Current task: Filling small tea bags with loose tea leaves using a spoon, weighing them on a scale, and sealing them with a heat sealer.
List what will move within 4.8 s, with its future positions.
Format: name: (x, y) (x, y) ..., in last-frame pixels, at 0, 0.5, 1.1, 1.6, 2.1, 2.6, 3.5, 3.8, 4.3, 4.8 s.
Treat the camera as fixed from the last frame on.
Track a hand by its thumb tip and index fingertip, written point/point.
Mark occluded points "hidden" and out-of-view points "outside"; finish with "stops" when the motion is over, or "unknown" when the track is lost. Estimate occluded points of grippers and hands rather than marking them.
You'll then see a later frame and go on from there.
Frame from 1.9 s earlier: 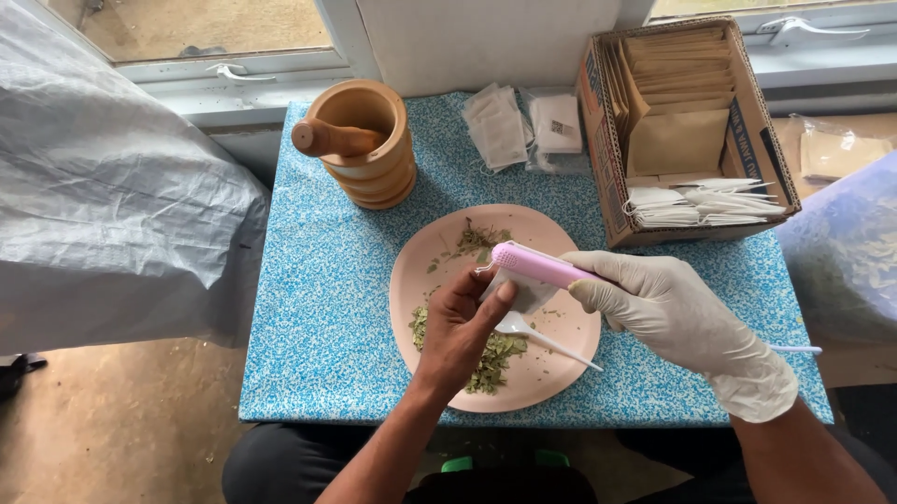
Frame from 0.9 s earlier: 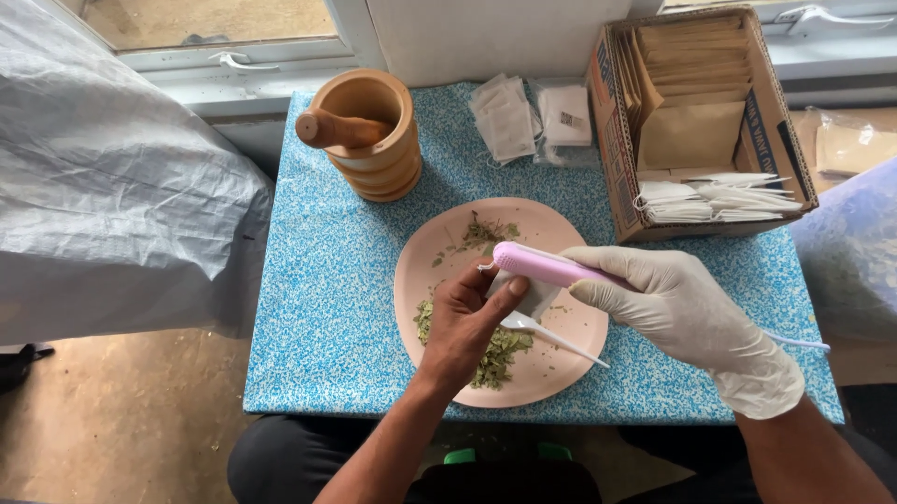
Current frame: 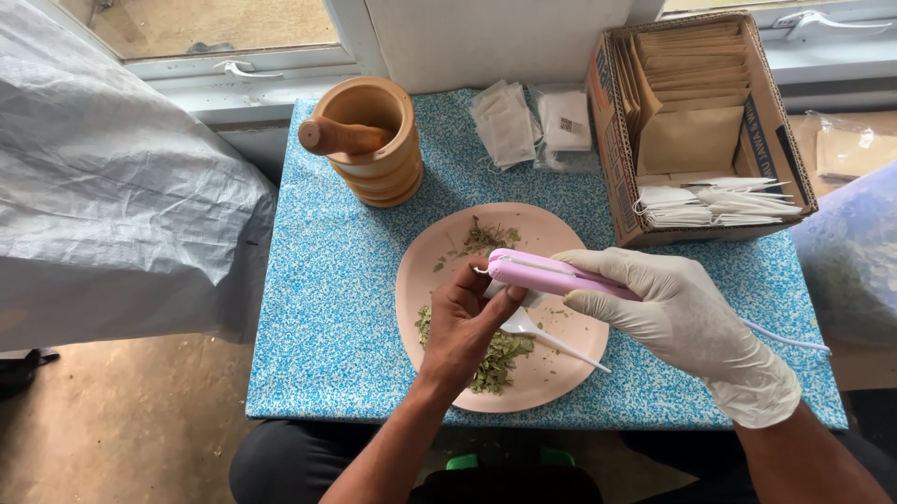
pink heat sealer: (569, 279) (568, 277) (575, 243) (577, 242) (582, 245) (578, 238) (580, 238) (583, 240) (584, 237) (584, 233)
white tea bag: (516, 293) (515, 291) (531, 257) (539, 248) (538, 253) (539, 248) stops
left hand: (520, 293)/(515, 271) (518, 291)/(512, 267) (531, 261)/(526, 241) (529, 247)/(523, 235) (533, 252)/(525, 237) (522, 245)/(520, 236) (523, 248)/(522, 239) (527, 253)/(523, 245) (532, 246)/(527, 228) (531, 242)/(532, 234)
right hand: (571, 303)/(556, 261) (569, 300)/(556, 261) (569, 253)/(565, 228) (577, 252)/(566, 232) (578, 254)/(566, 237) (592, 254)/(569, 231) (598, 246)/(570, 247) (597, 243)/(570, 256) (577, 253)/(574, 220) (583, 249)/(582, 213)

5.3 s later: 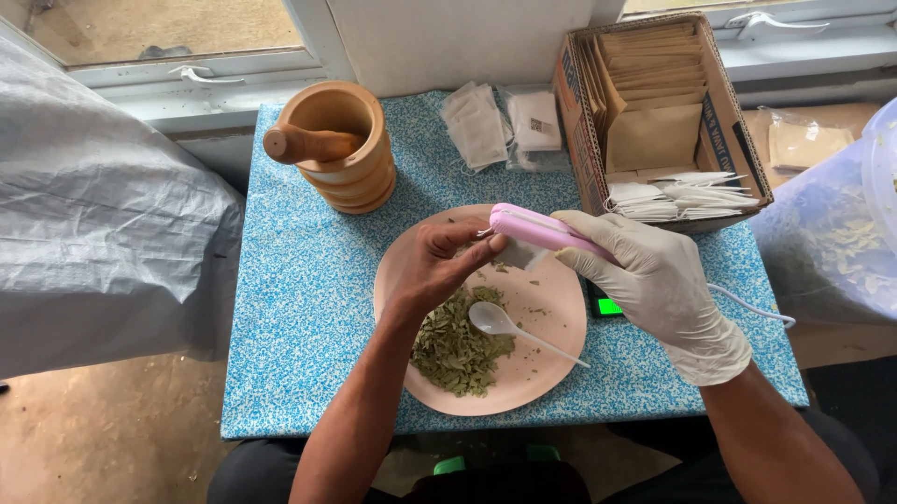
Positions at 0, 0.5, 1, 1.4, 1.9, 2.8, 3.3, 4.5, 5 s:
pink heat sealer: (562, 238) (565, 241) (683, 270) (741, 309) (736, 314) (749, 322) stops
white tea bag: (517, 251) (523, 256) (517, 234) (507, 228) (553, 283) (688, 283) (729, 145) hidden hidden
left hand: (506, 246)/(509, 244) (512, 252)/(514, 254) (497, 238)/(508, 229) (488, 233)/(490, 247) (533, 283)/(537, 292) (437, 231)/(449, 204) (426, 244)/(438, 214) (411, 229)/(418, 205) (394, 230)/(402, 226)
right hand: (566, 253)/(561, 218) (566, 255)/(566, 221) (676, 296)/(677, 230) (727, 321)/(741, 285) (714, 313)/(735, 266) (714, 268)/(698, 260) (759, 114)/(764, 133) (653, 166)/(700, 186) (668, 149)/(675, 156)

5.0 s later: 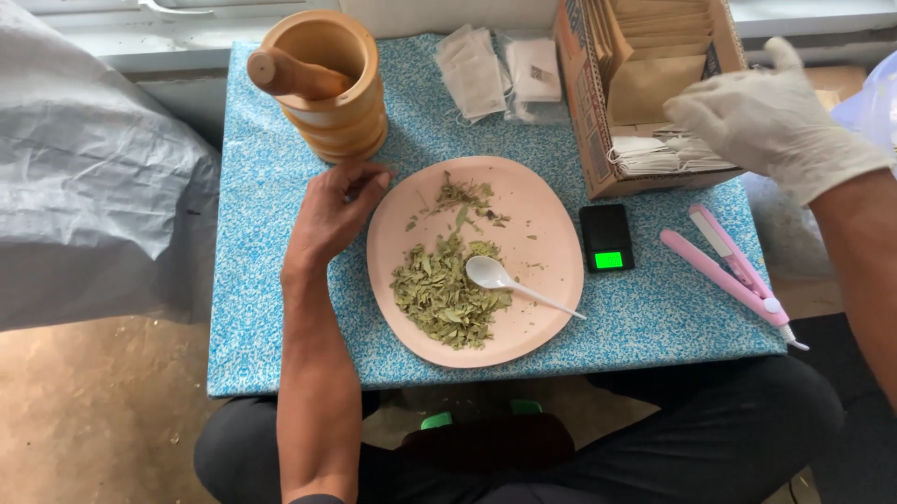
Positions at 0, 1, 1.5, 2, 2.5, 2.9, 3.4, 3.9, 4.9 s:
white tea bag: hidden hidden hidden hidden (484, 62) (483, 34) (498, 215) (500, 256) (491, 248)
left hand: (386, 178)/(394, 176) (359, 157)/(361, 185) (351, 160)/(347, 195) (360, 156)/(358, 198) (365, 159)/(359, 196) (371, 159)/(361, 194) (497, 242)/(492, 206) (490, 252)/(483, 232) (509, 274)/(512, 198)
right hand: (671, 97)/(673, 108) (512, 149)/(504, 138) (494, 107)/(489, 97) (487, 100)/(494, 98) (486, 104)/(486, 85) (498, 60)/(502, 51) (501, 224)/(507, 225) (522, 237)/(521, 252) (531, 242)/(513, 233)

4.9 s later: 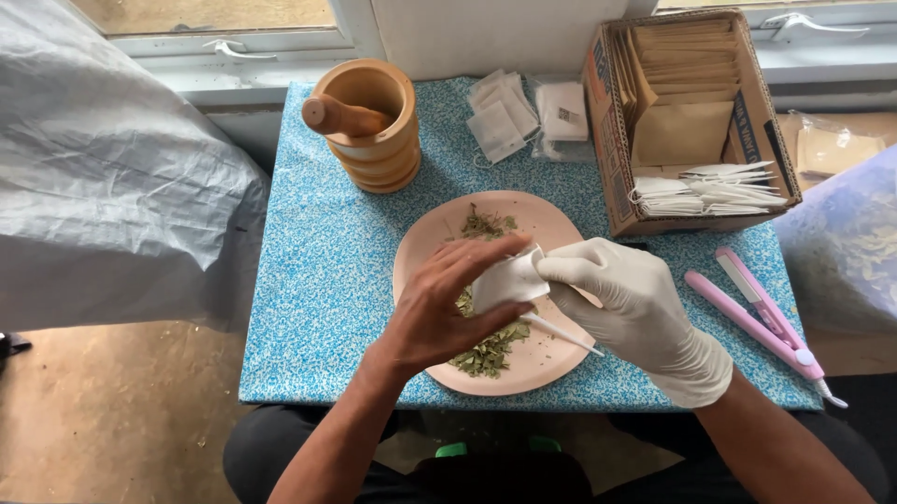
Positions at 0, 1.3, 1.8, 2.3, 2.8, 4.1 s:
white tea bag: (509, 281) (415, 250) (431, 258) (439, 257) (448, 262) (474, 295)
white plastic spoon: (544, 323) (536, 303) (545, 277) (572, 276) (545, 292) (543, 269)
left hand: (525, 307)/(529, 237) (436, 258)/(427, 220) (451, 262)/(440, 226) (458, 265)/(447, 227) (462, 271)/(454, 228) (492, 315)/(489, 267)
right hand: (547, 278)/(530, 269) (541, 318)/(551, 304) (557, 282)/(557, 277) (590, 270)/(600, 281) (550, 290)/(544, 285) (551, 266)/(547, 258)

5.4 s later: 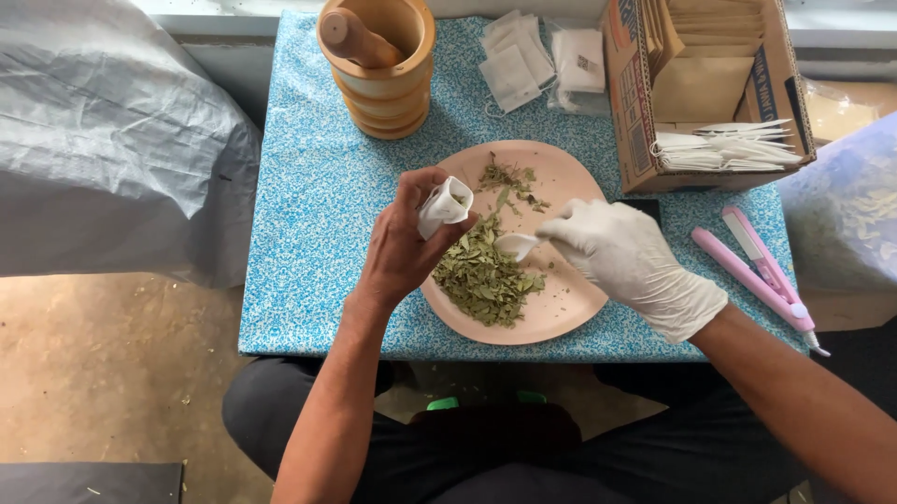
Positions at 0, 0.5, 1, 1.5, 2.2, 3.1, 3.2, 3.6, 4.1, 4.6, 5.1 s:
white tea bag: (444, 207) (465, 222) (481, 238) (489, 231) (413, 190) (430, 194) (432, 194) (439, 198) (453, 208) (481, 226) (482, 228)
white plastic spoon: (540, 239) (562, 236) (569, 206) (504, 205) (545, 191) (598, 266) (585, 281) (546, 261) (568, 242) (581, 183) (540, 196)
left hand: (473, 219)/(443, 182) (481, 242)/(465, 196) (499, 257)/(488, 209) (512, 263)/(495, 200) (448, 206)/(426, 163) (455, 213)/(442, 161) (457, 214)/(444, 161) (460, 214)/(446, 148) (473, 229)/(467, 161) (492, 253)/(497, 181) (496, 254)/(503, 191)
right hand: (553, 232)/(549, 236) (580, 230)/(560, 230) (587, 204)/(571, 192) (562, 163)/(563, 212) (567, 181)/(561, 185) (638, 256)/(617, 260) (593, 281)/(602, 282) (558, 254)/(551, 254) (583, 236)/(565, 235) (602, 184)/(579, 175) (589, 166)/(562, 178)

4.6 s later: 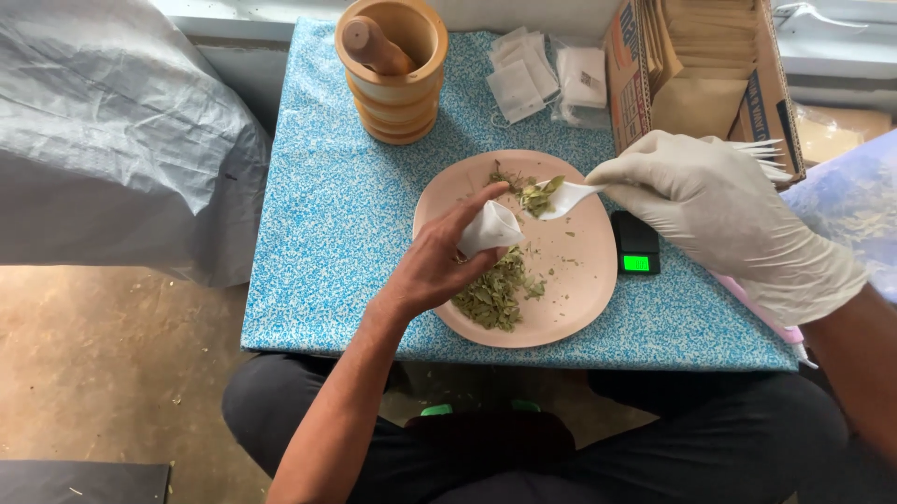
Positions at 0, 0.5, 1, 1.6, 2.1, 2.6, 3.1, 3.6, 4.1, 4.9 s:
white tea bag: (489, 228) (491, 230) (496, 228) (457, 200) (481, 210) (545, 213) (541, 218) (545, 222) (631, 199) (668, 219)
white plastic spoon: (587, 189) (548, 200) (539, 204) (569, 254) (558, 266) stops
left hand: (499, 255)/(506, 185) (502, 255)/(512, 194) (510, 252)/(506, 201) (486, 218)/(458, 175) (509, 236)/(482, 189) (525, 252)/(527, 194) (524, 234)/(533, 201) (532, 241)/(536, 210) (565, 244)/(574, 216) (426, 220)/(416, 175)
right hand: (608, 191)/(586, 182) (596, 173)/(570, 183) (602, 168)/(594, 211) (582, 263)/(581, 248) (562, 251)/(559, 233) (577, 205)/(569, 201) (567, 220)/(555, 219) (561, 230)/(553, 220) (640, 212)/(622, 201) (671, 228)/(670, 218)

